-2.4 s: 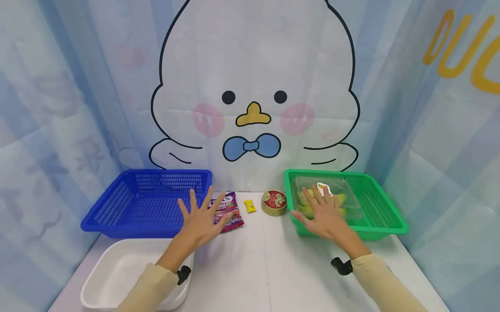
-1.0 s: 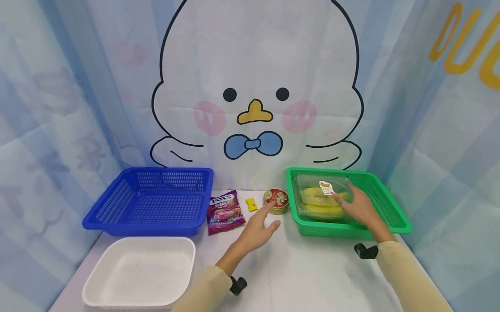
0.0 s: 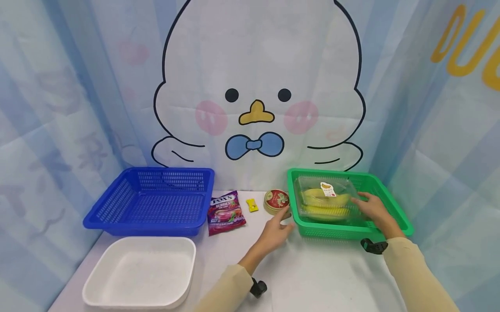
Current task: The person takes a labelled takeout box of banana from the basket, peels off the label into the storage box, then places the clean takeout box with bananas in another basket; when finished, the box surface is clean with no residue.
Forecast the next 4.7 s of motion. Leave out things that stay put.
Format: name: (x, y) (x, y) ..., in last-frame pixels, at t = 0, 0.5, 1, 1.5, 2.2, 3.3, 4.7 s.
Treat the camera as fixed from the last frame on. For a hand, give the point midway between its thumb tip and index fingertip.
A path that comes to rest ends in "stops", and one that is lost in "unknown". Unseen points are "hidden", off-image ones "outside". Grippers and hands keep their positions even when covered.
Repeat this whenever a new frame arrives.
clear plastic takeout box of bananas: (327, 198) (327, 198) (327, 199) (327, 198) (328, 196) (330, 195) (328, 187)
white banana sticker label: (328, 189) (328, 190) (328, 189) (328, 189) (329, 186) (332, 184) (329, 174)
left hand: (292, 213) (296, 212) (297, 212) (298, 211) (297, 211) (297, 212) (289, 197)
right hand: (356, 193) (357, 195) (358, 194) (359, 195) (361, 192) (364, 191) (363, 182)

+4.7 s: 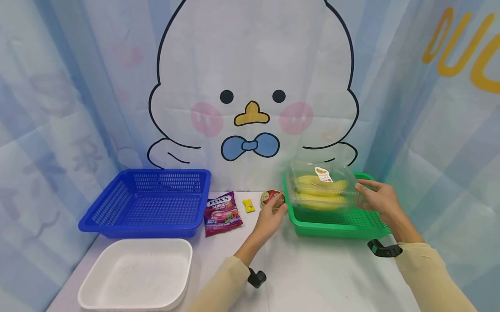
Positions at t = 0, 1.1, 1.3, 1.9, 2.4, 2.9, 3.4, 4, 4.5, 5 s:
clear plastic takeout box of bananas: (322, 186) (302, 188) (299, 188) (284, 191) (272, 195) (264, 201) (256, 213) (252, 228) (251, 238) (251, 245)
white banana sticker label: (323, 174) (303, 175) (300, 175) (285, 179) (273, 183) (265, 189) (257, 200) (253, 217) (251, 227) (252, 233)
left hand: (285, 197) (270, 180) (266, 180) (251, 183) (237, 188) (228, 193) (219, 206) (215, 222) (214, 232) (216, 239)
right hand: (357, 181) (337, 180) (334, 182) (320, 187) (308, 193) (301, 200) (293, 210) (289, 225) (286, 235) (287, 242)

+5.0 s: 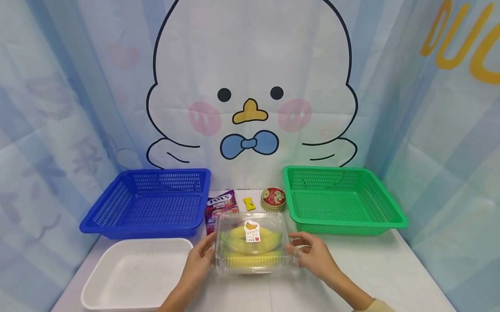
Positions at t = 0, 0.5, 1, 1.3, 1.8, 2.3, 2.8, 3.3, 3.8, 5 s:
left hand: (217, 238) (218, 240) (217, 237) (219, 233) (232, 234) stops
right hand: (288, 239) (288, 241) (290, 241) (290, 233) (273, 232) (262, 226) (255, 222) (250, 224) stops

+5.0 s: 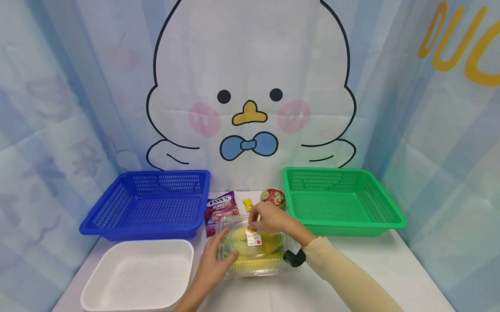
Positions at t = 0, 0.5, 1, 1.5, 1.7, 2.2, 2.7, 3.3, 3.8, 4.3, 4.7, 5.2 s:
right hand: (252, 226) (254, 225) (255, 224) (255, 225) (257, 225) (258, 224) (259, 224) (260, 224) (261, 223) stops

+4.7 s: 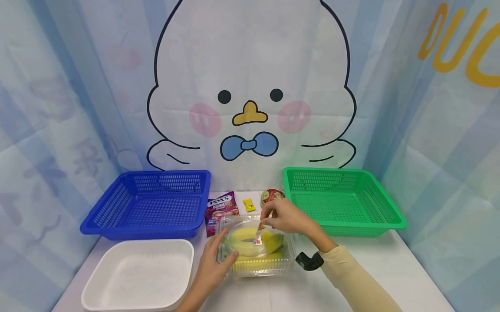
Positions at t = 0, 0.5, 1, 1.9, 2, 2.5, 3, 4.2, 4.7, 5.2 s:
white banana sticker label: (259, 235) (259, 235) (260, 234) (263, 232) (262, 230) (258, 224) (251, 227) (233, 231) (221, 234) (210, 238)
right hand: (263, 223) (265, 222) (266, 222) (268, 220) (268, 220) (266, 220) (258, 222) (239, 224) (228, 227) (216, 231)

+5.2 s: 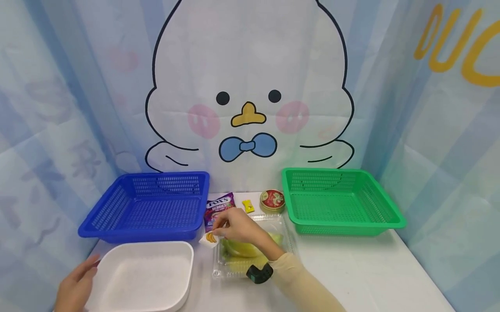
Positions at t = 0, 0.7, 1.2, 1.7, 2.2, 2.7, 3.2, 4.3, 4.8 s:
white banana sticker label: (209, 239) (188, 252) (174, 266) (167, 271) (166, 273) (172, 276) stops
left hand: (99, 259) (102, 264) (102, 263) (102, 263) (102, 264) (102, 264) (103, 262) (101, 211) (92, 211)
right hand: (215, 232) (195, 245) (180, 258) (173, 261) (171, 263) (171, 266) (185, 252) (277, 232) (295, 240)

